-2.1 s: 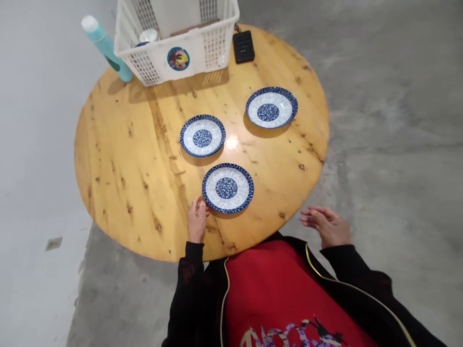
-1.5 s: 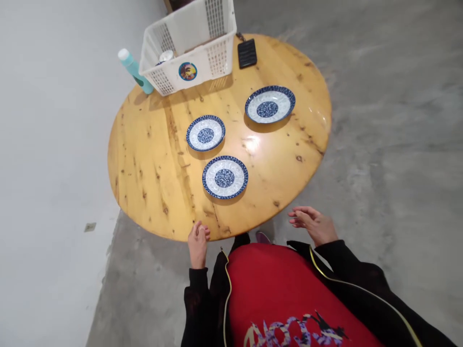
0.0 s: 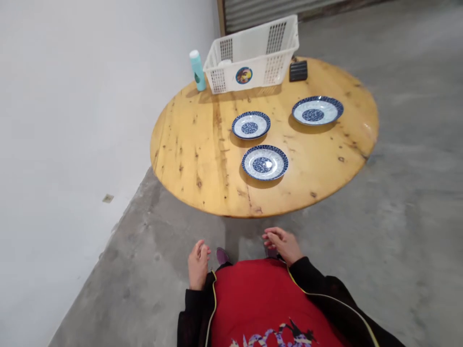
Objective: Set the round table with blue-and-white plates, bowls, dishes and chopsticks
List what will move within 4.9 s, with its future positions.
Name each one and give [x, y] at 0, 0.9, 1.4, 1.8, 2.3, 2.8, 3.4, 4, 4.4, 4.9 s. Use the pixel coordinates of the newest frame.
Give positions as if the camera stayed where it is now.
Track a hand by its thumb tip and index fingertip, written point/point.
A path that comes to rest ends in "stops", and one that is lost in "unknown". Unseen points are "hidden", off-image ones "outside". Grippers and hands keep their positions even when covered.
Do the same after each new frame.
left hand: [207, 244]/[206, 241] [196, 181]/[200, 182] [224, 132]/[226, 132] [234, 128]/[235, 129] [234, 126]/[237, 122] [235, 128]/[235, 123] [246, 154]/[243, 157] [244, 149]/[243, 154] [233, 121]/[235, 123] [233, 123]/[237, 121]
right hand: [266, 233]/[267, 233] [250, 165]/[253, 167] [270, 133]/[274, 134] [268, 132]/[270, 133] [265, 130]/[269, 129] [270, 132]/[274, 130] [274, 144]/[272, 149] [288, 141]/[286, 143] [300, 127]/[296, 133] unknown

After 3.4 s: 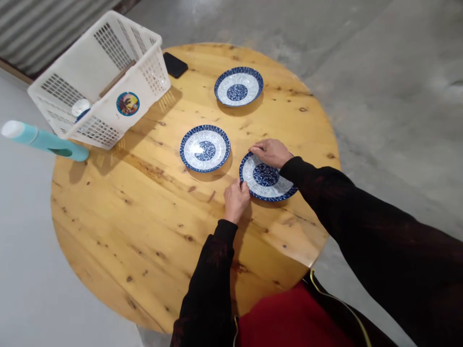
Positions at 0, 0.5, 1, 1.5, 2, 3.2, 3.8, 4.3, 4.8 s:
blue-and-white plate: [205, 148] [205, 148] [205, 148] [209, 153] [209, 148] [201, 261] [204, 256] stops
left hand: [244, 184]/[247, 192] [237, 183]/[241, 188] [189, 169]/[191, 167] [190, 169]/[190, 163] [188, 171]/[176, 162] [174, 266]/[180, 256] [177, 260]/[184, 251] unknown
right hand: [252, 151]/[251, 156] [267, 138]/[263, 141] [275, 119]/[275, 126] unknown

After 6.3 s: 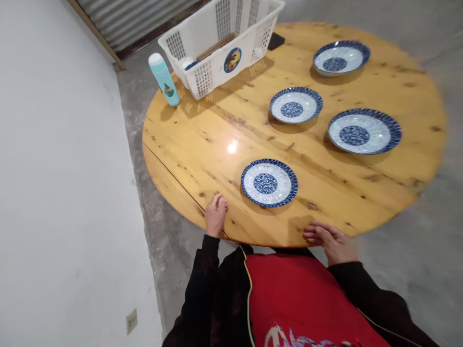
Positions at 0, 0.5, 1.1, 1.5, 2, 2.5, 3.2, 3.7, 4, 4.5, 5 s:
blue-and-white plate: [296, 105] [296, 105] [296, 105] [296, 105] [296, 105] [296, 105] [296, 105] [261, 127] [244, 137] [220, 152] [198, 156]
left hand: [224, 198]/[225, 196] [220, 239]/[218, 236] [265, 260]/[256, 253] [269, 259]/[260, 251] [209, 264]/[208, 256] [178, 255]/[182, 249] [190, 207]/[194, 205] [191, 199]/[196, 199] [187, 194]/[192, 194] [180, 161]/[184, 163] [173, 154]/[171, 159]
right hand: [312, 224]/[313, 224] [311, 228]/[307, 225] [348, 254]/[335, 248] [345, 256]/[333, 249] [277, 252]/[274, 247] [235, 255]/[238, 250] [274, 155]/[277, 158] unknown

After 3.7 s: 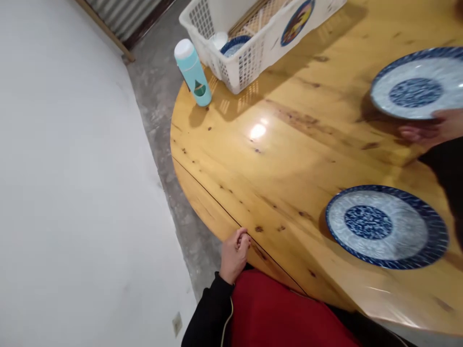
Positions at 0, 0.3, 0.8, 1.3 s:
blue-and-white plate: [346, 120] [312, 138] [270, 159] [240, 165]
left hand: [247, 235]/[250, 231] [241, 226]/[244, 224] [225, 183]/[229, 182] [212, 169]/[209, 175]

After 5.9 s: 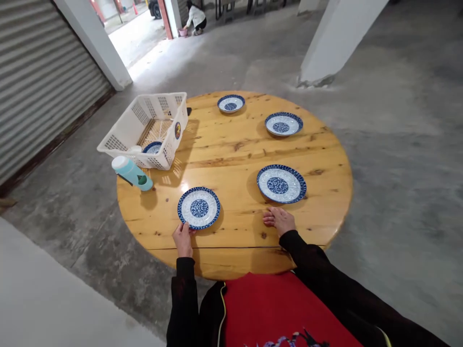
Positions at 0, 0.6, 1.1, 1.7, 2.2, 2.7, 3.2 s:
left hand: [188, 221]/[189, 226] [189, 223]/[189, 224] [190, 223]/[190, 224] [192, 223]/[193, 227] [192, 225]/[193, 226] [186, 223]/[188, 225] [184, 241]/[185, 241]
right hand: [265, 207]/[269, 210] [267, 207]/[269, 209] [266, 205]/[270, 209] [276, 203]/[275, 208] [278, 200]/[278, 201] [278, 195]/[277, 202] [259, 234]/[262, 238]

